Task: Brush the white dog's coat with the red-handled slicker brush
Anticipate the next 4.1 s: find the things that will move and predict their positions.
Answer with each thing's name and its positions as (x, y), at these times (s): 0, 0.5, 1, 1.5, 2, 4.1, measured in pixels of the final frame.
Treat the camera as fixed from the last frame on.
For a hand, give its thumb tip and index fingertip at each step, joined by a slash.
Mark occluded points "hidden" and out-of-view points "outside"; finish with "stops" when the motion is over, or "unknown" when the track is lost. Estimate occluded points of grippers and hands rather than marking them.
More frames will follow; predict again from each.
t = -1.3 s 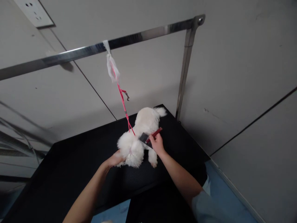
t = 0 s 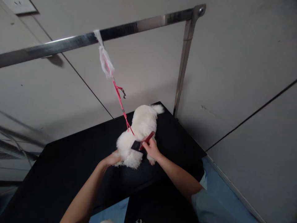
red-handled slicker brush: (141, 146) (140, 144) (140, 142) (145, 135) (144, 137) (143, 138)
left hand: (128, 158)/(130, 150) (129, 158)/(132, 151) (128, 158)/(130, 149) (129, 157)/(132, 150) (131, 157)/(135, 151) (133, 152)/(131, 144)
right hand: (145, 141)/(145, 139) (143, 141)/(143, 139) (143, 141)/(143, 138) (145, 136)/(146, 134) (144, 138)/(145, 135) (148, 134)/(150, 133)

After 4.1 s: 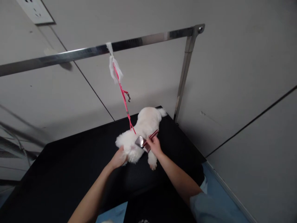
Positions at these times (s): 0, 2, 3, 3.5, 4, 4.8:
red-handled slicker brush: (144, 142) (138, 160) (138, 192) (136, 177) (137, 160) (138, 160)
left hand: (134, 156)/(133, 147) (128, 140)/(128, 138) (129, 140)/(128, 139) (129, 140)/(129, 139) (132, 142)/(131, 142) (133, 143)/(131, 145)
right hand: (150, 138)/(151, 138) (136, 172)/(135, 174) (138, 191)/(136, 194) (136, 185)/(134, 188) (134, 178)/(132, 180) (135, 177)/(133, 179)

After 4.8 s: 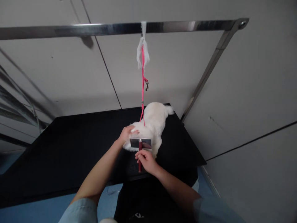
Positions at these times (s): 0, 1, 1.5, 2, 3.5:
red-handled slicker brush: (141, 148) (140, 161) (137, 177) (141, 154) (170, 133)
left hand: (139, 132)/(136, 133) (138, 134)/(134, 135) (137, 134)/(134, 136) (137, 134)/(134, 137) (141, 145)/(137, 134)
right hand: (136, 163)/(134, 165) (138, 168)/(136, 170) (137, 178)/(135, 181) (138, 170)/(137, 172) (169, 130)/(169, 133)

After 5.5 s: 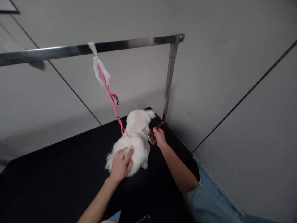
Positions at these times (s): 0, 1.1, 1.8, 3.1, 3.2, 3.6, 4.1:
red-handled slicker brush: (152, 133) (136, 149) (136, 150) (152, 138) (138, 154) (139, 149) (150, 135)
left hand: (130, 158)/(131, 151) (126, 163)/(128, 163) (120, 159)/(123, 163) (126, 156)/(126, 151) stops
right hand: (147, 130)/(148, 135) (142, 135)/(143, 136) (141, 136)/(143, 138) (151, 136)/(152, 135) (145, 139)/(147, 138) (145, 137)/(146, 137) (149, 132)/(150, 132)

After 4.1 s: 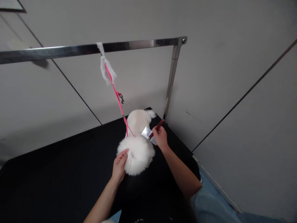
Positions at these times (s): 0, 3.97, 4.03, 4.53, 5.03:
red-handled slicker brush: (152, 134) (139, 143) (143, 134) (153, 130) (141, 145)
right hand: (151, 131)/(152, 131) (143, 136)/(143, 134) (145, 128)/(146, 127) (153, 128)/(154, 128) (143, 137)/(145, 136)

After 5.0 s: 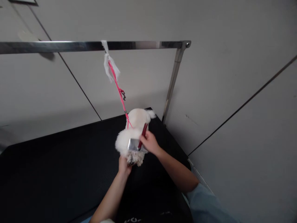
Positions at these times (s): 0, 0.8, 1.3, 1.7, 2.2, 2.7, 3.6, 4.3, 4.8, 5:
red-handled slicker brush: (139, 143) (151, 129) (141, 138) (149, 129) (144, 135) (146, 133) (152, 130) (135, 144) (134, 149) (141, 136)
small white dog: (134, 135) (138, 134) (136, 134) (137, 134) (136, 134) hidden hidden (136, 130) (143, 124) (146, 123)
left hand: (131, 151)/(131, 149) (136, 149)/(133, 145) stops
right hand: (142, 136)/(143, 135) (149, 127)/(150, 126) (145, 130)/(146, 130) (147, 128)/(148, 127) (148, 128)/(149, 128) (149, 129)/(150, 129) (153, 128)/(156, 129) (131, 150)/(130, 150) (132, 153)/(130, 153) (139, 146)/(136, 146)

